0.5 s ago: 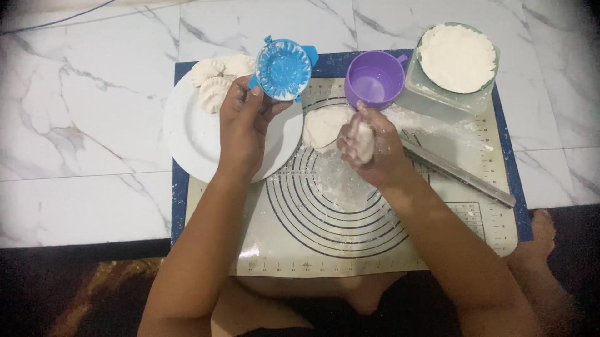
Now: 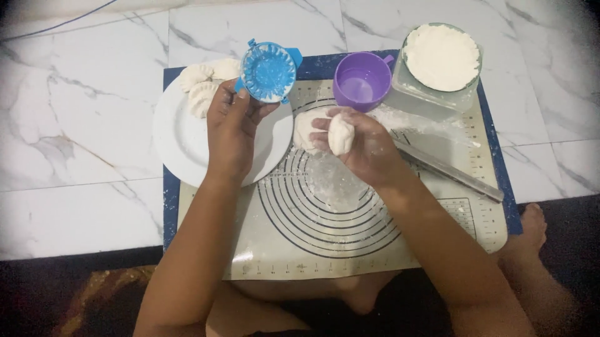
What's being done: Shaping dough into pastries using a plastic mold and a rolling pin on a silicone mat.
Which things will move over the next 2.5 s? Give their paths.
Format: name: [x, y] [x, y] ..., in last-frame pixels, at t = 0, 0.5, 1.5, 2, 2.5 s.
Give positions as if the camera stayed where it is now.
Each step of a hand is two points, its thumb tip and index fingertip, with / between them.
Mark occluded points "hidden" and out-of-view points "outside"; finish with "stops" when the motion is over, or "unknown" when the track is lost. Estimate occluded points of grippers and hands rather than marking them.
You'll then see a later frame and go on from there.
blue plastic dumpling mold: [268, 71] [269, 72] [281, 80] [299, 98] [303, 100]
small piece of dough: [340, 134] [348, 141] [325, 170] stops
clear plastic spoon: [430, 127] [430, 127] [430, 127] [416, 124] [381, 103]
left hand: [243, 88]/[251, 84] [245, 87]/[251, 85] [254, 92]/[259, 87] [270, 109]/[281, 100] [275, 109]/[286, 100]
right hand: [346, 112]/[332, 112] [344, 106]/[338, 135] [373, 150]/[371, 134] [443, 140]/[451, 134] [416, 126]/[410, 104]

